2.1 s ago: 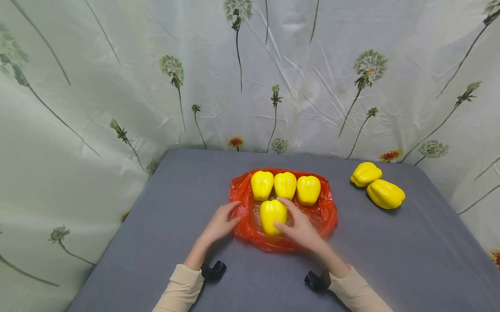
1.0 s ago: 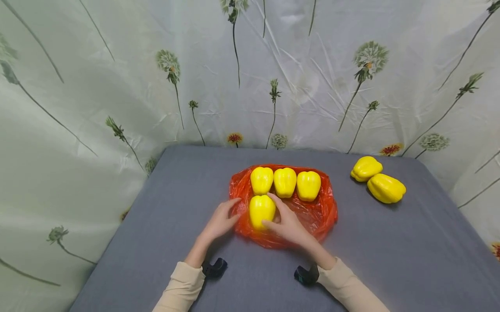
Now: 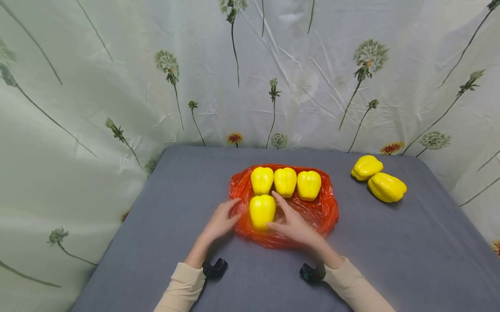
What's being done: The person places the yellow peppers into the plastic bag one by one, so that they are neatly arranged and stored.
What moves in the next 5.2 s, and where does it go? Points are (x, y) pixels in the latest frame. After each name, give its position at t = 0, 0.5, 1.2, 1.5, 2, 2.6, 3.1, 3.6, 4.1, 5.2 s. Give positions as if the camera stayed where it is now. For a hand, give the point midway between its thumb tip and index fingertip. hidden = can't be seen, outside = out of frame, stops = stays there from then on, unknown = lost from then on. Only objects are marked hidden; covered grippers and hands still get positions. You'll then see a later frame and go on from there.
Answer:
yellow bell pepper: (388, 187) (388, 187) (388, 187) (388, 187) (388, 187) (388, 187) (388, 187) (383, 187) (376, 183) (374, 187)
right hand: (267, 209) (280, 205) (317, 189) (335, 184) (362, 180) (396, 185) (407, 193) (400, 187) (387, 180) (384, 182)

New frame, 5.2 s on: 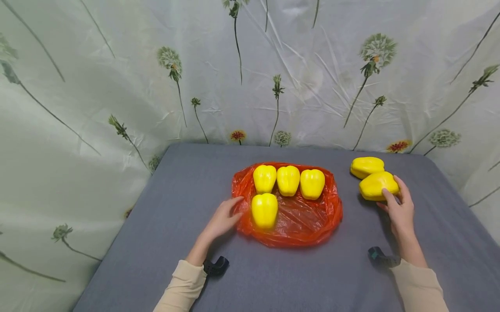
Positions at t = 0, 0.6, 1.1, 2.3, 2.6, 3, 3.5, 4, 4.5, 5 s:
yellow bell pepper: (379, 186) (370, 183) (359, 183) (325, 193) (316, 199) (302, 207) (294, 212) stops
right hand: (390, 182) (381, 179) (369, 179) (332, 187) (322, 193) (306, 200) (295, 204) stops

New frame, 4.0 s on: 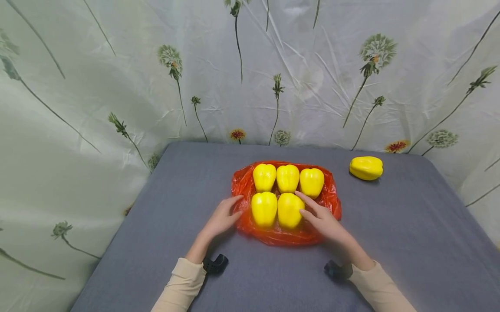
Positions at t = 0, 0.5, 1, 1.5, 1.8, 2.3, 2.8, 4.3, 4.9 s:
right hand: (294, 203) (295, 202) (295, 201) (300, 199) (310, 194) (330, 183) (352, 173) (383, 167) (373, 162)

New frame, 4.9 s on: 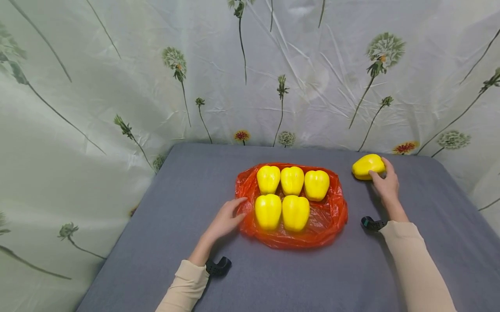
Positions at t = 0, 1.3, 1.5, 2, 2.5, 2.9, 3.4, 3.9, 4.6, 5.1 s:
yellow bell pepper: (369, 167) (369, 169) (368, 170) (363, 175) (351, 185) (340, 191) (326, 206) (325, 214) stops
right hand: (380, 164) (377, 165) (376, 167) (371, 174) (358, 183) (347, 189) (331, 202) (328, 208) stops

